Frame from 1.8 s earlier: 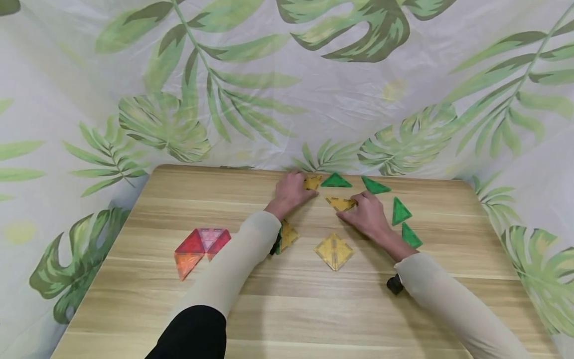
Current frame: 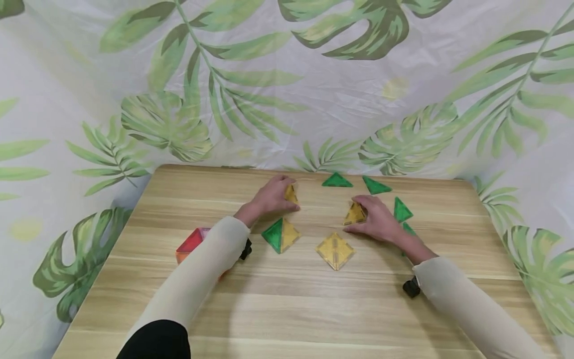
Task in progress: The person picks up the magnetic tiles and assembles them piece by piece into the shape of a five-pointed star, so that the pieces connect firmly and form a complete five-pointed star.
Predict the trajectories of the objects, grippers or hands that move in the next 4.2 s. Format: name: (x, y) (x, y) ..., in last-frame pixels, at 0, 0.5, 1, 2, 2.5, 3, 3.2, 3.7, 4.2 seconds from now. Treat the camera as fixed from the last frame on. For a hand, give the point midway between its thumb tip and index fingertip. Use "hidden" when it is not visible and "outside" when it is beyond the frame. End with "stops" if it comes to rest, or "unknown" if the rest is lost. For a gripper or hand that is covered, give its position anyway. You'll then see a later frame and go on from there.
yellow triangular magnetic tile: (354, 214) (354, 213) (345, 213) (316, 204) (309, 203) stops
left hand: (287, 193) (286, 193) (286, 196) (289, 202) (290, 202) (293, 203) (302, 206) (353, 244) (393, 266)
right hand: (337, 213) (336, 211) (333, 210) (306, 201) (297, 201) (301, 203) (316, 205) (367, 200) (388, 207)

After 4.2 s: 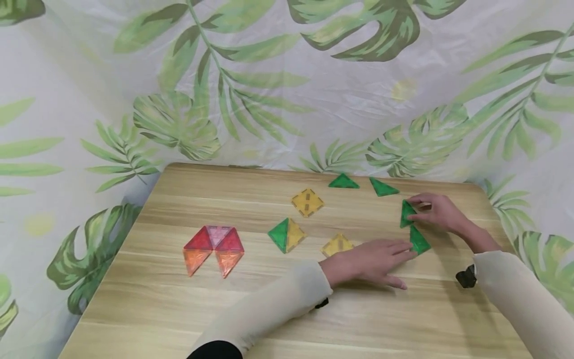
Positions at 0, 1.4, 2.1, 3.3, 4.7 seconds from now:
green triangular magnetic tile: (418, 240) (391, 229) (379, 230) stops
green triangular magnetic tile: (407, 212) (415, 217) (418, 223) (410, 230) (390, 233)
left hand: (398, 267) (372, 243) (359, 234) (361, 229) (360, 227)
right hand: (395, 209) (402, 217) (404, 228) (396, 235) (376, 236)

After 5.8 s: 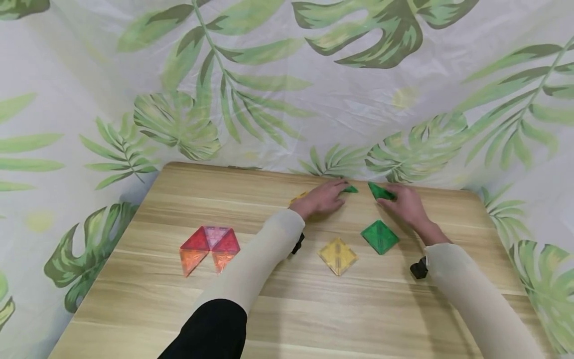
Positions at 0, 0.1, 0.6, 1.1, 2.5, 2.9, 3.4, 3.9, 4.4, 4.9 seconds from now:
green triangular magnetic tile: (349, 188) (349, 188) (341, 189) (335, 195) (338, 198) stops
green triangular magnetic tile: (380, 192) (380, 192) (376, 195) (380, 199) (376, 198) (370, 201) (360, 200) (354, 201) stops
left hand: (336, 192) (335, 193) (328, 194) (326, 195) (328, 200) (328, 200) (328, 200) (329, 200) (318, 195) (280, 204)
right hand: (369, 194) (368, 193) (366, 194) (368, 195) (358, 196) (352, 199) (343, 201) (337, 201) (335, 202) (293, 221)

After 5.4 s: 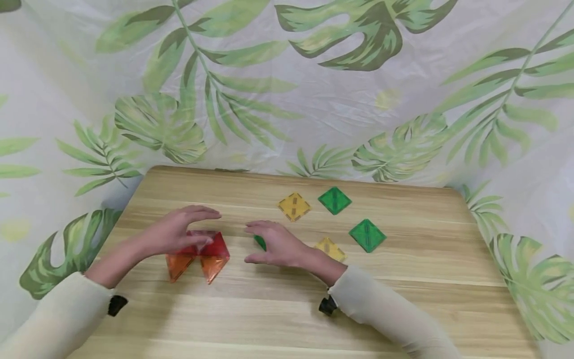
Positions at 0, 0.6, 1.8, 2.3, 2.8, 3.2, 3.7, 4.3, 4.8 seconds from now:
red, pink and orange magnetic tile assembly: (199, 254) (199, 253) (259, 291) (293, 285) (299, 284) stops
left hand: (209, 229) (180, 251) (238, 295) (270, 292) (278, 287) (283, 280) (282, 286) (285, 278) (286, 278)
right hand: (235, 243) (205, 253) (262, 298) (294, 293) (300, 287) (299, 287) (294, 284) (293, 277) (302, 271)

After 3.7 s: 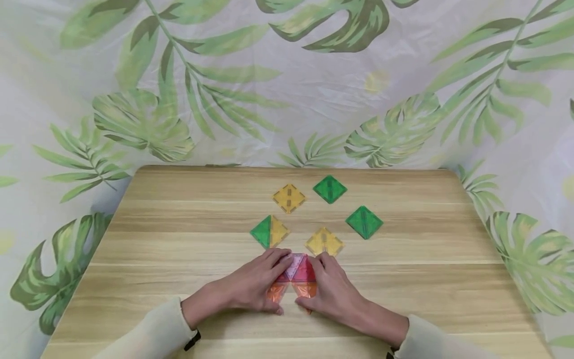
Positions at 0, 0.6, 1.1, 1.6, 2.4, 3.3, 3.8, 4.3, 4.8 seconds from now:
left hand: (279, 281) (282, 272) (283, 272) (285, 260) (283, 249) (285, 245) (286, 244) (290, 255) (289, 254)
right hand: (292, 277) (290, 270) (298, 264) (300, 261) (303, 262) (297, 274) stops

